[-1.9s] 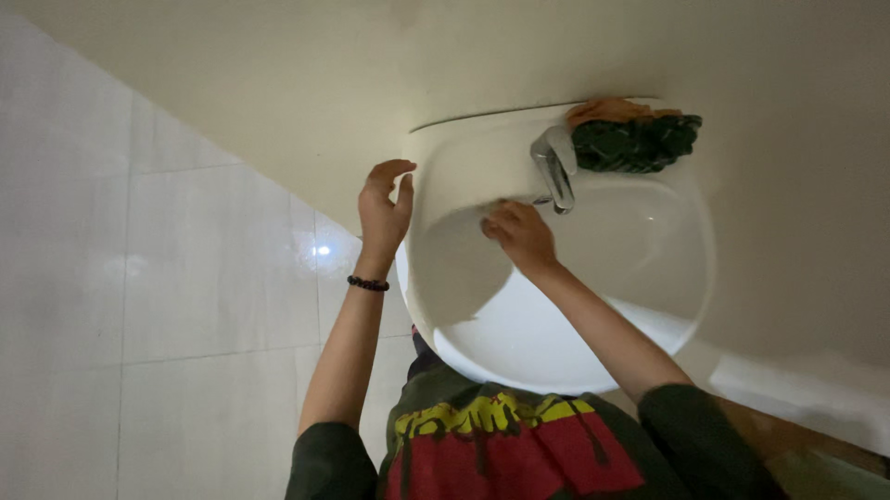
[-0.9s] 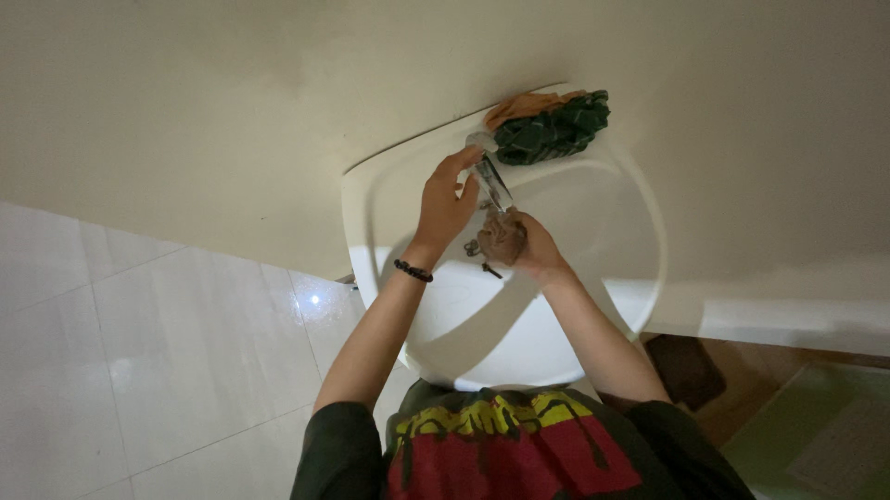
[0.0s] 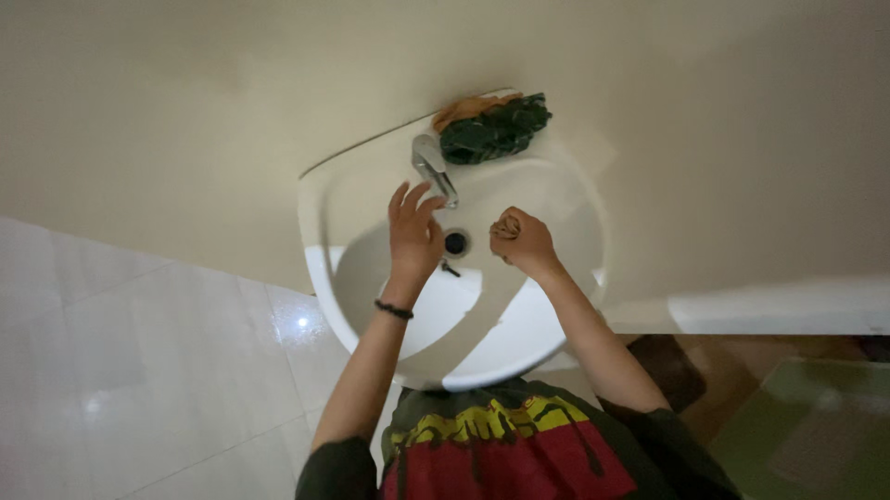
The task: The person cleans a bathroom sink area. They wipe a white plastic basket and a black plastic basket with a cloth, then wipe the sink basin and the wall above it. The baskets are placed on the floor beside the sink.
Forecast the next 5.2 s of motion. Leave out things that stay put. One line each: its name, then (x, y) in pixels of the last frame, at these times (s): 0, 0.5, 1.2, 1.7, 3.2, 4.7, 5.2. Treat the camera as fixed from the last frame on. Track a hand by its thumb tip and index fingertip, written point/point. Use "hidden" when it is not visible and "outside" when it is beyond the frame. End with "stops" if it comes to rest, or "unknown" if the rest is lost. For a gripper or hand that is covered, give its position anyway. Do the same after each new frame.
small brown cloth: (506, 228) (472, 224) (719, 219) outside outside (869, 23) outside
left hand: (428, 222)/(442, 203) (420, 254)/(425, 243) (485, 228)/(480, 184) (516, 188)/(514, 155) (498, 192)/(496, 155) outside outside
right hand: (490, 238)/(499, 232) (473, 236)/(473, 211) (691, 209)/(685, 197) outside outside (887, 282)/outside (861, 293)/(881, 265)

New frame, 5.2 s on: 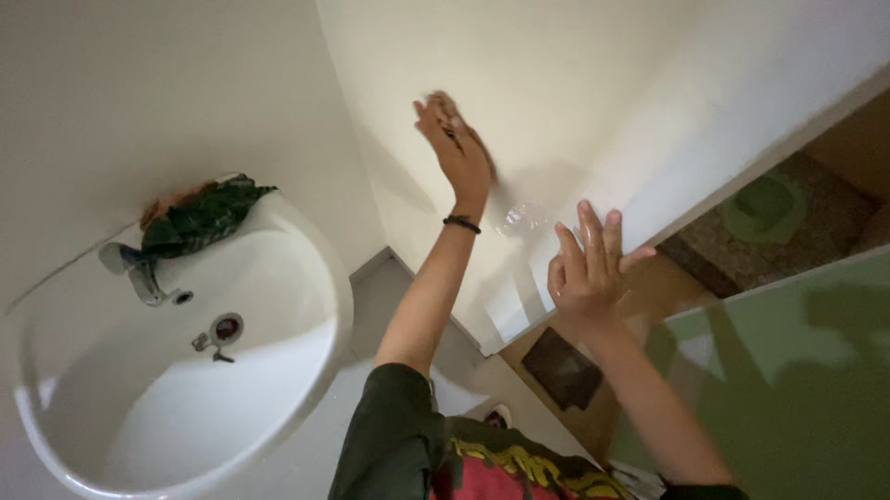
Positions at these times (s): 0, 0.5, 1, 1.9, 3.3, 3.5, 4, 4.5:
small brown cloth: (451, 122) (489, 101) (542, 139) (557, 102) (490, 127) (473, 49) (449, 119) (407, 27)
left hand: (456, 118)/(419, 100) (490, 104)/(468, 66) (525, 135)/(509, 89) (554, 116)/(566, 87) (507, 133)/(474, 99) (483, 52)/(454, 13) (440, 105)/(445, 101) (406, 23)/(412, 6)
right hand: (570, 243)/(562, 223) (569, 250)/(549, 239) (561, 256)/(542, 247) (553, 259)/(548, 237) (548, 265)/(545, 239) (547, 265)/(545, 239) (538, 254)/(538, 235) (540, 256)/(536, 234)

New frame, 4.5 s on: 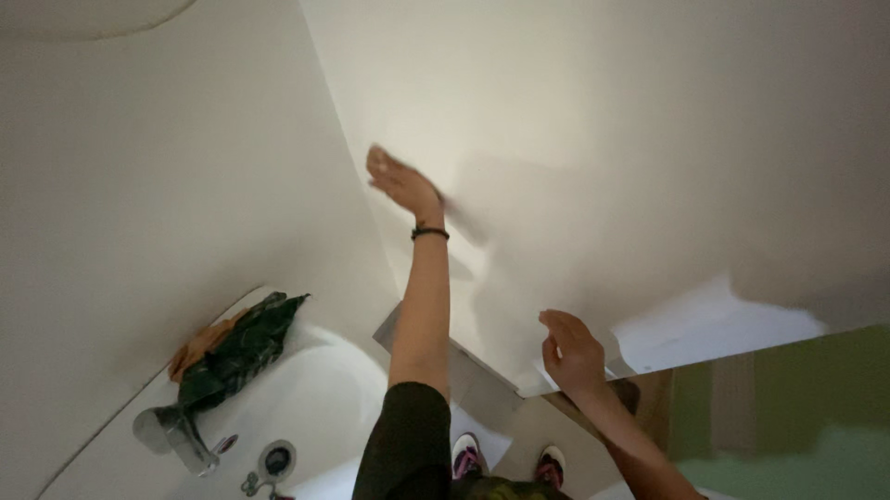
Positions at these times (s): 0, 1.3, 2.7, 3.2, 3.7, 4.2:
small brown cloth: (381, 164) (483, 292) (495, 246) (511, 300) (521, 311) (490, 210)
left hand: (380, 162)/(382, 147) (452, 266)/(478, 276) (397, 393)/(388, 379) (393, 394)/(387, 381) (393, 393)/(385, 381) (399, 387)/(392, 376)
right hand: (554, 334)/(545, 314) (526, 338)/(505, 317) (499, 273)/(480, 247) (521, 318)/(502, 299) (524, 330)/(507, 306) (492, 239)/(473, 212)

